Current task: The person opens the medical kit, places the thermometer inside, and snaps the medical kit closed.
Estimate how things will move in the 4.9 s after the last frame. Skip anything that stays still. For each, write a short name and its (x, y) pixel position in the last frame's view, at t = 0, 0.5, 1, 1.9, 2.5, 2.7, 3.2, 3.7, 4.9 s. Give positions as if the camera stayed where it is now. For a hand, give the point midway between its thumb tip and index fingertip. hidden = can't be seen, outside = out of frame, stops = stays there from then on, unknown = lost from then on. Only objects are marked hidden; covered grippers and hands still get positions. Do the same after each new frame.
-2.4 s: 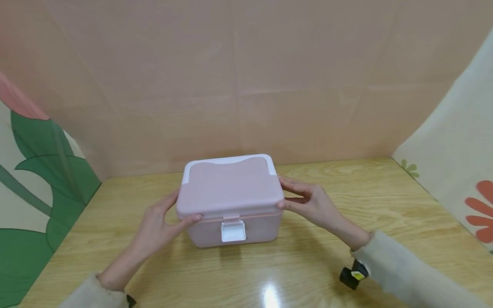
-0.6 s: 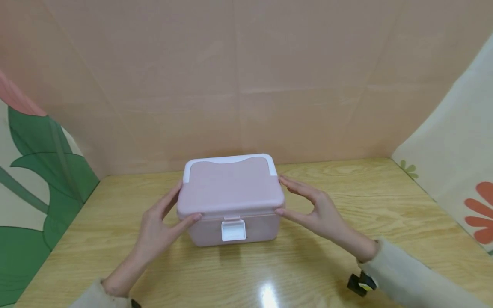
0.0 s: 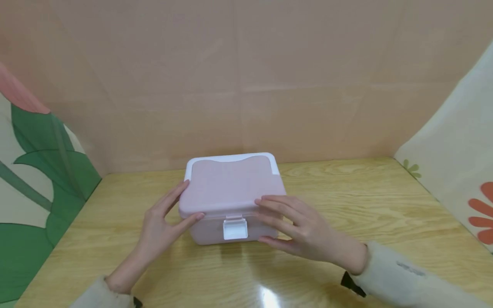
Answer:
right hand: (266, 227) (254, 237) (253, 234) (248, 231) (246, 228) (247, 226) (246, 225) (243, 225) unknown

